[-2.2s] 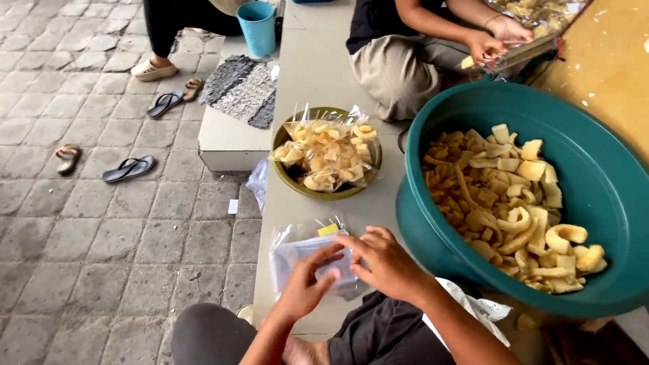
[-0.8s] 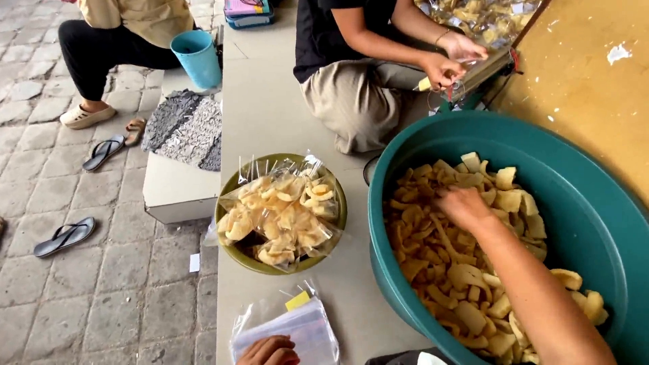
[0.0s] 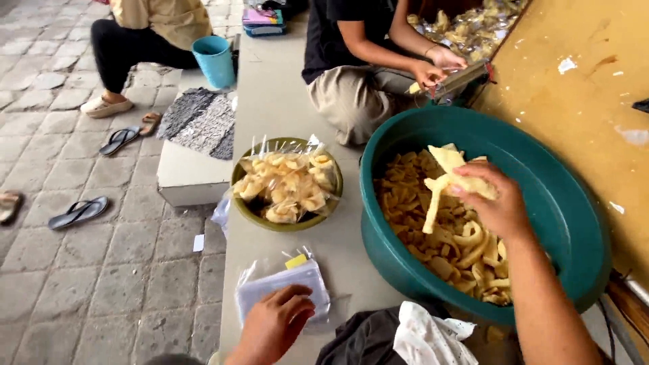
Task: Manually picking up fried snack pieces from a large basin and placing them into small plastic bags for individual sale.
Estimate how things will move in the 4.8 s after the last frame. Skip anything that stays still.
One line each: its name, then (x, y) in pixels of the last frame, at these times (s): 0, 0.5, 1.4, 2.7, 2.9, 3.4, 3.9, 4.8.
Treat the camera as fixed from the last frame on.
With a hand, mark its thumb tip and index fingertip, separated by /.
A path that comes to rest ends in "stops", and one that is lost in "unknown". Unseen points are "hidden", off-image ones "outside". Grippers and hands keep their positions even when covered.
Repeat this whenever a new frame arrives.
small clear plastic bag: hidden (307, 316) (301, 309) (305, 300) (308, 301) (292, 319) (304, 332) (305, 321)
white cloth: (431, 337) (431, 337) (431, 337) (431, 337) (431, 337) (431, 337) (419, 346) (488, 357)
handful of long fried snack strips: (453, 182) (361, 245) (334, 257) (315, 281) (316, 287) (289, 323) (303, 330) (305, 319)
left hand: (308, 310)/(308, 311) (308, 310)/(308, 312) (298, 299)/(301, 299) (298, 299)/(303, 302) (307, 302)/(310, 306) (311, 307)/(299, 281) (307, 342)/(309, 307) (310, 330)/(309, 294)
right hand: (456, 187)/(454, 171) (370, 249)/(373, 234) (333, 261)/(336, 248) (337, 271)/(329, 261) (324, 279)/(312, 262) (311, 310)/(319, 313) (416, 330)/(419, 307) outside/(498, 356)

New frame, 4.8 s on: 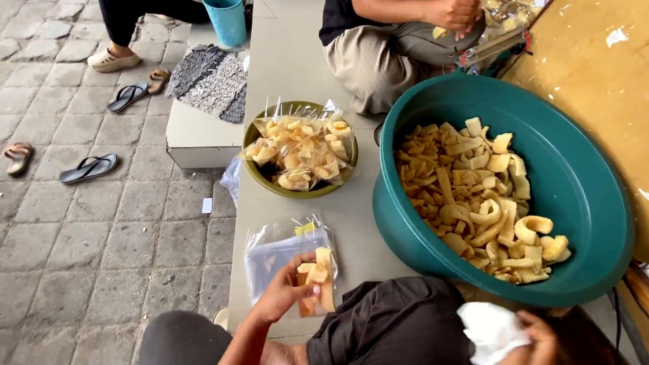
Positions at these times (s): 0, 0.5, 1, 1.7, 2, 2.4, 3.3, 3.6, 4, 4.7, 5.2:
small clear plastic bag: (316, 284) (301, 279) (292, 268) (276, 277) (272, 281) (282, 279) (309, 280) (332, 269) (326, 266) (331, 275) (328, 279)
white cloth: (492, 331) (501, 333) (507, 336) (465, 330) stops
handful of long fried snack strips: (316, 282) (299, 277) (290, 267) (277, 274) (272, 278) (282, 276) (307, 278) (325, 277) (322, 275) (325, 283) (321, 286)
small fried snack piece: hidden hidden hidden hidden hidden (454, 161) (434, 163) (341, 259) (351, 237) (335, 266) (329, 274)
left hand: (321, 292)/(321, 258) (302, 285)/(300, 254) (291, 275)/(288, 247) (279, 282)/(273, 251) (275, 288)/(269, 258) (284, 285)/(279, 255) (312, 304)/(309, 253) (333, 304)/(325, 254) (330, 300)/(314, 243) (330, 302)/(301, 239) (326, 307)/(311, 248)

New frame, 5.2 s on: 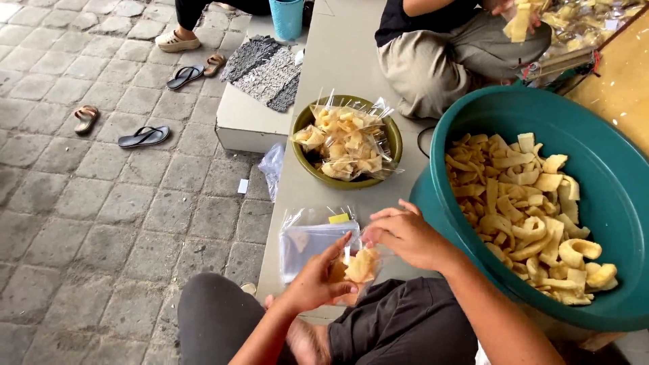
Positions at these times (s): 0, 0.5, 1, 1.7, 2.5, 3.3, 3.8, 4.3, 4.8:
small clear plastic bag: (358, 268) (385, 192) (380, 148) (400, 149) stops
small clear plastic bag: hidden hidden hidden (319, 252) (353, 290) (365, 292) (361, 293) (362, 299) (353, 315)
handful of long fried snack strips: (356, 270) (375, 198) hidden hidden hidden hidden hidden hidden hidden
bunch of curled fried snack pieces: hidden hidden hidden hidden hidden hidden (511, 215) (515, 199) (387, 233)
left hand: (358, 290)/(350, 234) (329, 275)/(313, 226) (315, 279)/(309, 247) (328, 254)/(324, 260) (351, 251)/(355, 257) (348, 267)/(342, 268) (335, 268)/(331, 265) (361, 269)/(360, 269) (369, 274)/(372, 277)
right hand: (373, 235)/(363, 246) (424, 184)/(425, 179) (373, 113)/(376, 112) (517, 226)/(546, 187) (371, 260)/(361, 247) (518, 229)/(496, 194) (525, 232)/(498, 206) (519, 206)/(522, 157) (385, 247)/(379, 193)

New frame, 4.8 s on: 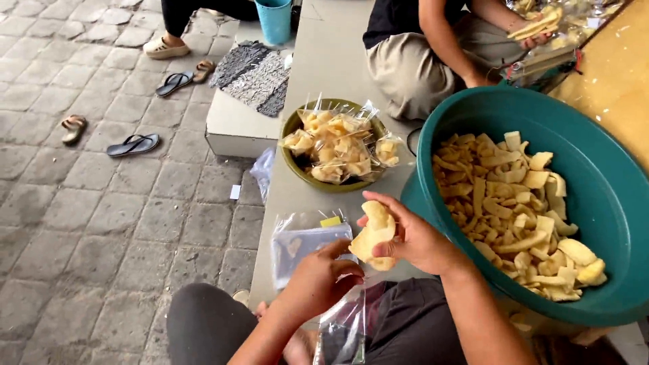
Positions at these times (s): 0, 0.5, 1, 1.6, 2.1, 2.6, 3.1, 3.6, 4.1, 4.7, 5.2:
bunch of curled fried snack pieces: (374, 235) (375, 233) (376, 254) (373, 250) (361, 249) (354, 250) (357, 253) (358, 263) (357, 277) (331, 289) (337, 307)
left hand: (358, 278)/(361, 280) (362, 278)/(366, 281) (366, 279)/(369, 281) (366, 280)/(369, 281) (359, 271)/(365, 269) (355, 275)/(360, 279) (356, 274)/(362, 278) (345, 270)/(346, 272) (350, 281)/(353, 236) (358, 258)/(355, 259) (336, 297)/(362, 263)
right hand: (373, 250)/(366, 196) (371, 244)/(371, 190) (374, 263)/(351, 229) (382, 264)/(360, 234) (375, 260)/(351, 240) (372, 257)/(356, 245) (359, 269)/(352, 267) (363, 271)/(364, 264) (369, 276)/(376, 275) (354, 297)/(362, 274) (364, 277)/(365, 277)

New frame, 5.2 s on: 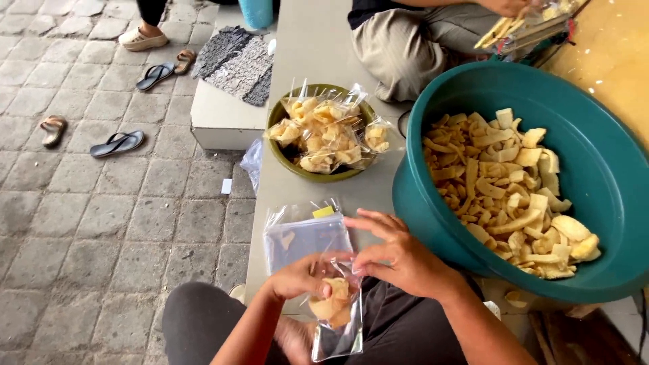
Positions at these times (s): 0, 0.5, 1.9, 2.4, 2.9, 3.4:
small clear plastic bag: (338, 306) (341, 290) (346, 284) (343, 294) (342, 296) (340, 302)
bunch of curled fried snack pieces: (332, 301) (331, 277) (353, 263) (353, 270) (351, 274) (348, 290)
pair of fried snack strips: hidden hidden (359, 192) (388, 203) (360, 234) (345, 253)
left hand: (330, 291)/(356, 254) (316, 280)/(326, 231) (358, 280)/(353, 225) (356, 284)/(359, 229) (353, 286)/(364, 240) (346, 283)/(362, 237)
right hand: (357, 270)/(358, 270) (476, 169)/(477, 165) (366, 213)/(356, 205) (371, 216)/(370, 205) (370, 222)/(372, 218) (359, 237)/(358, 232)

